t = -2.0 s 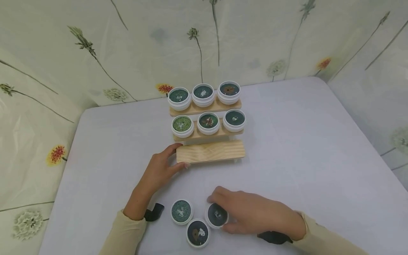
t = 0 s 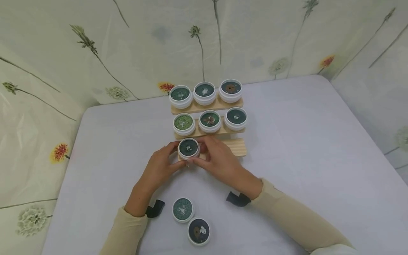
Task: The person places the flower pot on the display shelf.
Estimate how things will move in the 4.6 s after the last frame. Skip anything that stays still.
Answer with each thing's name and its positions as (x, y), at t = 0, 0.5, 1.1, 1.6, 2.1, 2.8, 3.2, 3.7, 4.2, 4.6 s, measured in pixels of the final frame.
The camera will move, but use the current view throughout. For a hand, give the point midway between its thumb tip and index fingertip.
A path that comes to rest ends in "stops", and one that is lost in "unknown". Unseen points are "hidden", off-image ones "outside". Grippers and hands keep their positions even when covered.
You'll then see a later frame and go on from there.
small white pot with dark top and brown-white motif: (199, 231) (199, 231) (199, 231) (201, 232) (208, 210) (216, 153) (215, 147) stops
right hand: (201, 151) (209, 161) (211, 232) (210, 228) (217, 208) (223, 153) (223, 146) (225, 147) (201, 189) (193, 209)

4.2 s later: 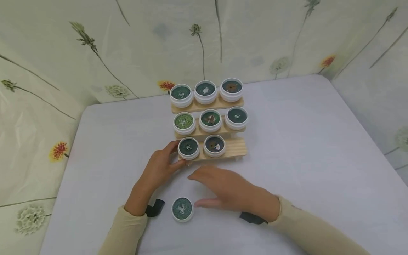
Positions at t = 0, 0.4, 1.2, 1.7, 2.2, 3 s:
small white pot with teal patterned top: (182, 209) (182, 209) (204, 201) (242, 172) (243, 143) (239, 143)
right hand: (201, 189) (193, 209) (213, 198) (249, 174) (250, 145) (248, 145)

